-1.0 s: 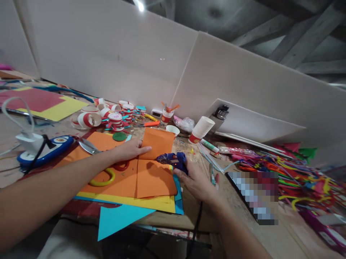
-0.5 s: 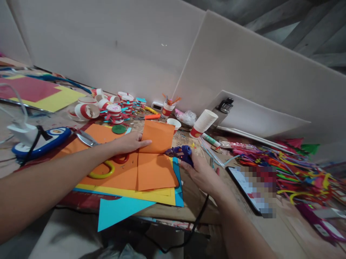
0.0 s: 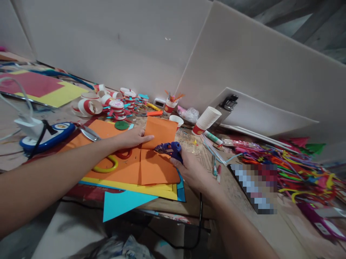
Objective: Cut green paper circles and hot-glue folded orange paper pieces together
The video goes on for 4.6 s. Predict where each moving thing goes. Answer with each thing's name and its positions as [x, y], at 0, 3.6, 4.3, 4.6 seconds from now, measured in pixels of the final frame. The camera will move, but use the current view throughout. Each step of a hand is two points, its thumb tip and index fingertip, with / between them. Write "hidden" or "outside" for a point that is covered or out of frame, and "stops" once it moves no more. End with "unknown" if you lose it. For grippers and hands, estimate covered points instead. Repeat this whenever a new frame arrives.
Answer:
blue hot glue gun: [172, 150] [204, 141] [198, 152] [198, 152]
folded orange paper: [159, 150] hidden [156, 157] [156, 159]
right hand: [171, 157]/[170, 153] [198, 143]/[200, 149] [128, 219]/[129, 192] [137, 200]/[143, 190]

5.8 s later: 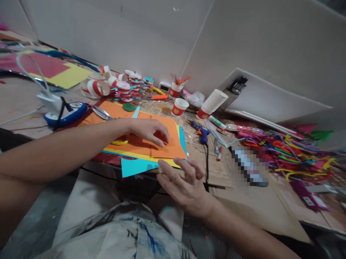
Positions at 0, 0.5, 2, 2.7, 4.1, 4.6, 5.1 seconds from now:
right hand: [166, 178]/[160, 179] [146, 182]/[148, 174] [146, 178]/[144, 176] [144, 171]/[149, 174] [145, 171]/[148, 171] [149, 171]/[148, 166] [150, 177]/[152, 175]

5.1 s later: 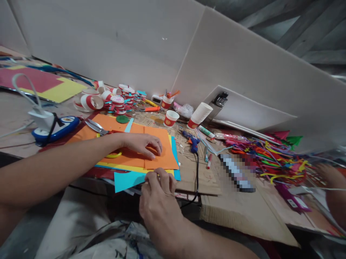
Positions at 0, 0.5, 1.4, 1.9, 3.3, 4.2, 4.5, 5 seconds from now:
long translucent glue stick: hidden [189, 159] [130, 179] [120, 211] [220, 129] [227, 143] [220, 146] [217, 145]
left hand: [154, 159]/[160, 157] [151, 163]/[160, 158] [155, 151]/[162, 149] [150, 163]/[163, 156] [165, 154]/[169, 152] [200, 152]/[194, 151] [198, 148]/[193, 150] [199, 146]/[196, 142]
right hand: [142, 191]/[145, 188] [221, 163]/[220, 163] [149, 188]/[149, 172] [151, 182]/[150, 182] [205, 135]/[200, 139] [223, 136]/[220, 138] [215, 137]/[213, 139] [216, 139]/[212, 142]

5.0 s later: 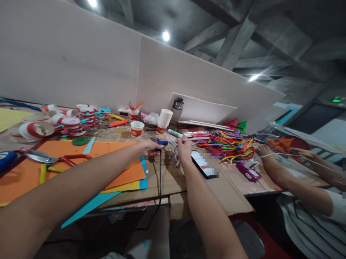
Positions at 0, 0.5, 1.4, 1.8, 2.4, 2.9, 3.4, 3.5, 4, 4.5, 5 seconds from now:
blue hot glue gun: [160, 142] [161, 141] [164, 137] [164, 135] [165, 134] [159, 133] [155, 136] [157, 138] [152, 146] stops
long translucent glue stick: [181, 143] [182, 142] [188, 140] [189, 140] [187, 140] [189, 138] [185, 138] [186, 136] hidden hidden hidden
red and white paper cup: [137, 129] [137, 129] [137, 129] [137, 129] [137, 129] [137, 129] [137, 129] [137, 129] [137, 129] [135, 122] [129, 123]
right hand: [178, 138]/[176, 141] [180, 137]/[177, 140] [182, 135]/[179, 139] [180, 134]/[178, 139] [161, 138]/[161, 142] [156, 138]/[160, 141] [155, 140]/[156, 144] [157, 143]/[158, 148] [150, 138]/[153, 135] [137, 125]/[138, 127] [132, 126]/[136, 119]

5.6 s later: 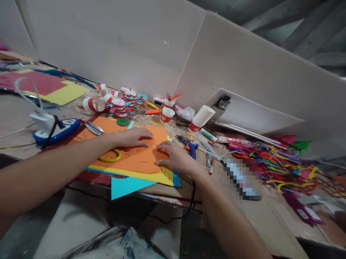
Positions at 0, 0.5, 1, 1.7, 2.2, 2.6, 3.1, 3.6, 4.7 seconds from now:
blue hot glue gun: [191, 145] [191, 145] [191, 145] [190, 145] [200, 136] [198, 130] [179, 141] [179, 140] [167, 139]
folded orange paper: [154, 146] [153, 147] [155, 145] [157, 137] [156, 139] [157, 136] [155, 137] [155, 137] [154, 134]
long translucent glue stick: hidden hidden hidden hidden [231, 146] [245, 136] [233, 140] [230, 137] [217, 137]
left hand: [148, 146]/[153, 140] [150, 143]/[154, 142] [151, 146]/[154, 146] [152, 135]/[153, 134] [147, 138]/[151, 139] [151, 128]/[149, 130] [150, 131]/[145, 133] stops
right hand: [156, 165]/[155, 152] [161, 153]/[158, 156] [159, 150]/[159, 146] [189, 148]/[195, 149] [194, 143]/[194, 142] [189, 140]/[192, 134] [179, 149]/[177, 144] [178, 148]/[178, 143] [168, 147]/[167, 140]

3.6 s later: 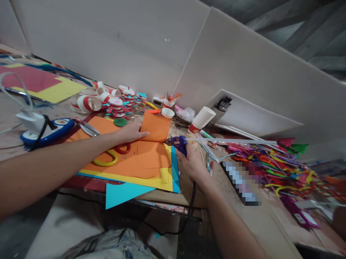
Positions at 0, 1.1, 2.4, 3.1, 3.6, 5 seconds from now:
blue hot glue gun: [179, 142] [166, 142] [155, 138] [160, 140] [170, 145] [179, 145]
folded orange paper: [154, 139] [152, 135] [153, 129] [153, 132] [153, 138] [153, 138]
long translucent glue stick: [231, 141] [218, 141] [204, 134] [210, 135] [229, 139] [238, 142]
left hand: [148, 134]/[145, 135] [147, 133]/[143, 135] [147, 129]/[137, 135] stops
right hand: [178, 151]/[178, 145] [167, 150]/[166, 143] [155, 149]/[155, 141] [160, 149]/[161, 143] [170, 152]/[169, 146] [178, 152]/[178, 149]

